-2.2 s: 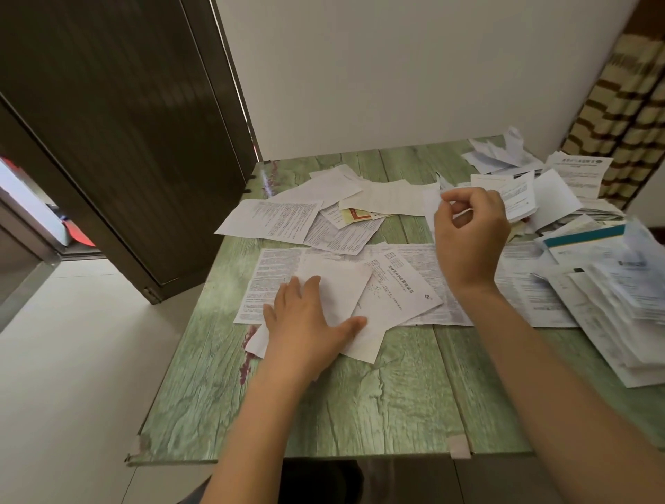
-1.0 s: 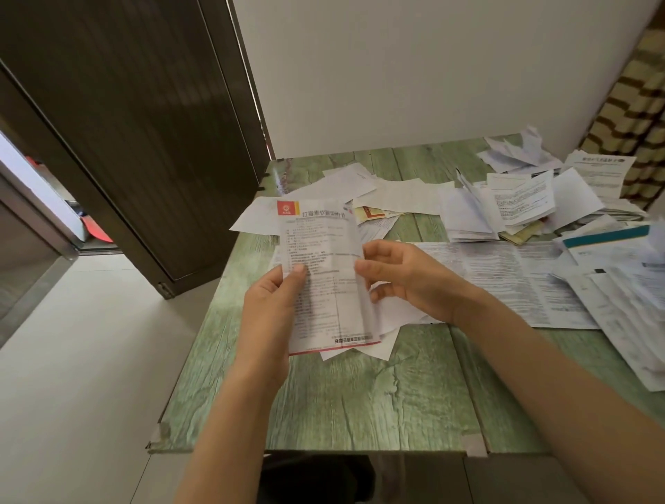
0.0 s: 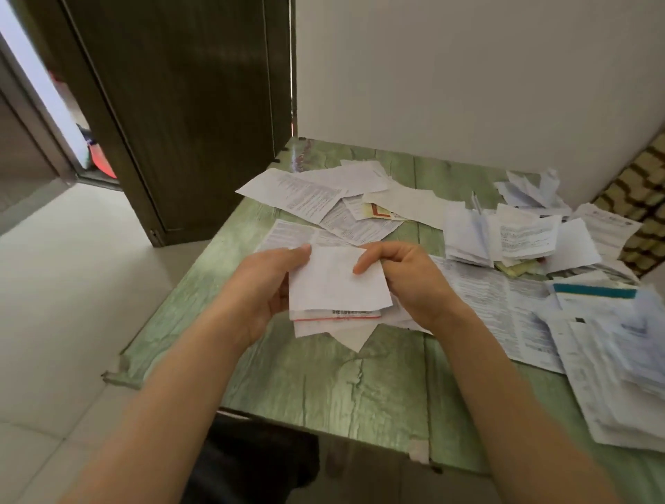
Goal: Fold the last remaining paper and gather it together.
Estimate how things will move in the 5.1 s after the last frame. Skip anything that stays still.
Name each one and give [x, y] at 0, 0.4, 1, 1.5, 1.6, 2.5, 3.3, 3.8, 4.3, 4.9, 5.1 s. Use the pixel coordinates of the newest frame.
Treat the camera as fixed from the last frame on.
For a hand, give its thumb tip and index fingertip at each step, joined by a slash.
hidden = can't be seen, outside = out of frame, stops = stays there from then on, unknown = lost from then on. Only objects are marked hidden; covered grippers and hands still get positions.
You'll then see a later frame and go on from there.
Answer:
white leaflet with red logo and stripe: [338, 282] [340, 298] [330, 286] [343, 274] [343, 274] [460, 234] [494, 224] [491, 208] [469, 226] stops
white leaflet with black text and diagram: [348, 324] [348, 324] [348, 324] [348, 324] [348, 324] [348, 324] [348, 324] [348, 324] [385, 286] [375, 286] [365, 240]
left hand: [312, 248]/[320, 258] [319, 261]/[327, 260] [304, 247]/[312, 249] [313, 257]/[327, 246] [308, 240]/[332, 243] [370, 254]/[384, 245] [420, 277]/[441, 270] [409, 270]/[429, 263] [382, 292]/[359, 247] [350, 253]/[342, 258] [331, 232]/[332, 242]
right hand: [364, 272]/[353, 275] [352, 251]/[342, 255] [368, 258]/[367, 266] [338, 271]/[345, 267] [343, 270]/[350, 265] [456, 230]/[462, 227] [469, 237]/[477, 231] [471, 242]/[474, 233] [401, 238]/[397, 238] [414, 229]/[412, 227] [411, 210]/[407, 215]

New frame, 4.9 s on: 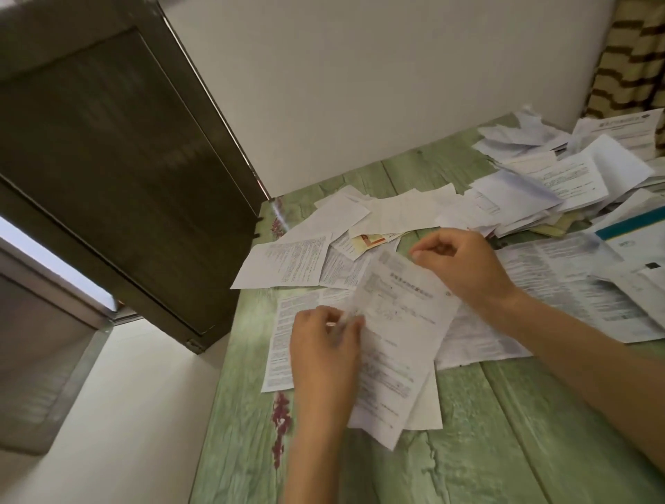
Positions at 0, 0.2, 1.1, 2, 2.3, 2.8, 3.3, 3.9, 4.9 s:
white leaflet with black text and diagram: [395, 343] [361, 298] [380, 331] [381, 316] [386, 318] [404, 334] [400, 243] [454, 229] [451, 235]
cream-colored leaflet: [424, 407] [424, 407] [424, 407] [424, 407] [424, 407] [424, 407] [424, 407] [424, 407] [368, 375]
left hand: [356, 309]/[350, 319] [326, 299]/[333, 307] [340, 305]/[344, 304] [341, 305]/[361, 295] [362, 299]/[372, 301] [376, 307]/[387, 314] [347, 304]/[369, 301] [349, 307]/[369, 303] [363, 334]/[353, 332]
right hand: [411, 248]/[408, 248] [396, 237]/[397, 238] [405, 279]/[378, 290] [398, 290]/[388, 292] [401, 285]/[382, 297] [382, 301]/[385, 308] [427, 224]/[422, 225] [483, 224]/[483, 212] [369, 285]/[372, 284]

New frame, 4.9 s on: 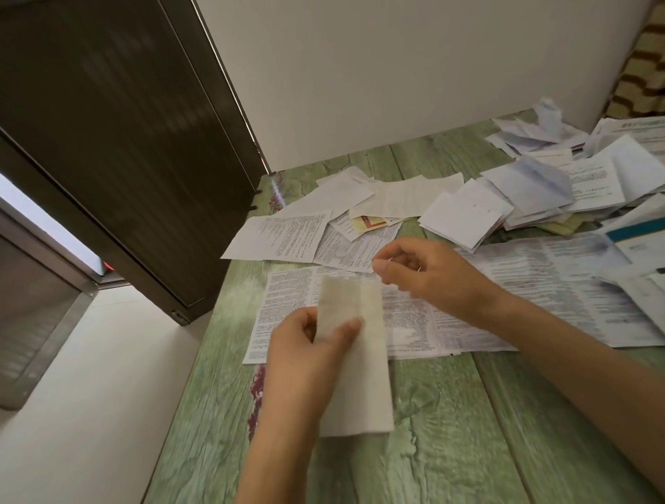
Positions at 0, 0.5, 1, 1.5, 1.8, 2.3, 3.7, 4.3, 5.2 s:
cream-colored leaflet: [355, 355] [355, 289] [361, 297] [361, 289] [364, 282] [355, 298] [446, 232] stops
densely printed leaflet with blue dot: [348, 249] [348, 249] [348, 249] [348, 249] [348, 249] [348, 249] [348, 249] [316, 264] [362, 304]
left hand: [355, 313]/[344, 310] [333, 296]/[327, 290] [319, 299]/[333, 292] [333, 278]/[305, 251] [342, 276]/[347, 275] [321, 270]/[332, 276] [327, 281]/[336, 274] [292, 260]/[317, 275] [323, 300]/[330, 289]
right hand: [367, 264]/[369, 264] [369, 286]/[361, 280] [377, 269]/[358, 269] [374, 280]/[360, 255] [374, 268]/[374, 262] [375, 269]/[382, 279] [377, 277]/[360, 260] [359, 305]/[323, 290] [383, 246]/[377, 228]

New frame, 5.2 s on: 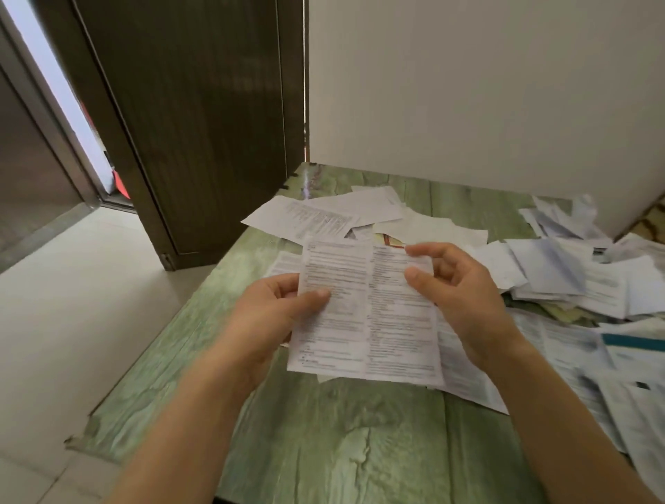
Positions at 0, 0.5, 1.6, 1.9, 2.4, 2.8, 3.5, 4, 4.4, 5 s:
densely printed leaflet with blue dot: [366, 310] [360, 315] [373, 311] [371, 342] [357, 331] [365, 290] [430, 225] [480, 272] stops
left hand: [332, 292]/[342, 285] [341, 265]/[336, 248] [336, 279]/[345, 282] [365, 308]/[360, 298] [336, 288]/[340, 283] [323, 258]/[317, 265] [335, 280]/[352, 284] [324, 284]/[341, 282] [315, 285]/[332, 280] [273, 282]/[291, 268]
right hand: [403, 266]/[404, 248] [372, 281]/[376, 289] [404, 259]/[379, 268] [367, 303]/[369, 307] [377, 298]/[376, 303] [399, 275]/[397, 277] [481, 231]/[478, 226] [497, 276]/[506, 264] [511, 262]/[496, 253] [261, 257]/[271, 234]

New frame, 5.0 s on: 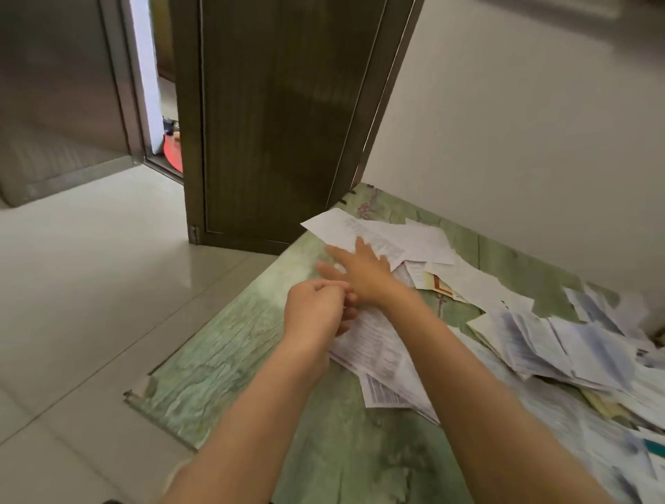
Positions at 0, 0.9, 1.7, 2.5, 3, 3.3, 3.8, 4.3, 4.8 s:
white leaflet with barcode: [351, 233] [349, 238] [356, 248] [403, 293] [391, 323] [390, 326] [387, 334] [389, 338] [391, 330]
left hand: [336, 293]/[357, 285] [336, 288]/[353, 284] [342, 244]/[333, 248] [398, 308]/[397, 300] [355, 298]/[388, 297] [389, 305]/[391, 318] [399, 312]/[386, 319] [391, 304]/[396, 316] [383, 294]/[383, 306]
right hand: [317, 263]/[327, 243] [327, 260]/[341, 261] [387, 256]/[380, 249] [422, 304]/[419, 294] [418, 324]/[417, 324] [414, 327]/[406, 330] [397, 323]/[401, 324] [396, 324]/[397, 327] [406, 324]/[406, 325]

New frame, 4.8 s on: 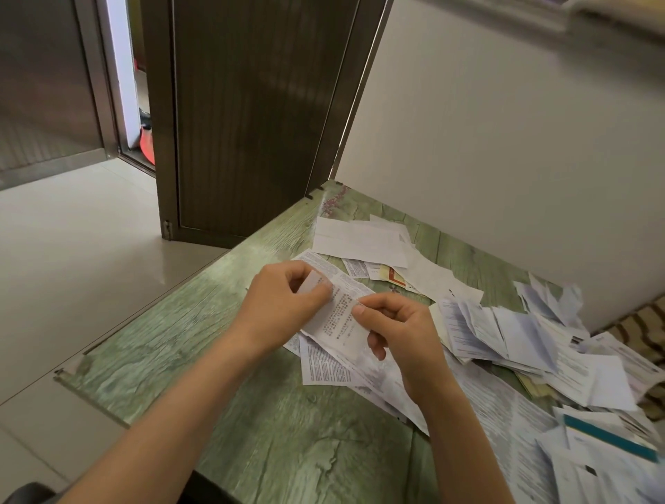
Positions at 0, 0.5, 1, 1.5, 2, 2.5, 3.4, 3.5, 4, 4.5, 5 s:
white leaflet with barcode: [337, 315] [339, 313] [497, 286] [469, 318] stops
white leaflet with bold Chinese title: [361, 241] [361, 241] [361, 241] [361, 241] [361, 241] [359, 239] [364, 244] [364, 243] [326, 253] [340, 293] [339, 326]
left hand: [329, 280]/[328, 291] [333, 279]/[332, 290] [322, 273]/[329, 283] [342, 282]/[353, 290] [325, 268]/[335, 264] [295, 251]/[310, 247] [298, 266]/[313, 266] [298, 268]/[313, 266] [303, 230]/[294, 232] [310, 268]/[313, 271] [314, 272]/[321, 287]
right hand: [350, 309]/[350, 310] [359, 304]/[356, 311] [526, 302]/[534, 294] [491, 333]/[488, 322] [385, 284]/[391, 261] [336, 268]/[336, 250] [362, 258]/[354, 256] [361, 258]/[355, 253] [348, 245]/[342, 217] [359, 297]/[352, 279] [372, 308]/[362, 300]

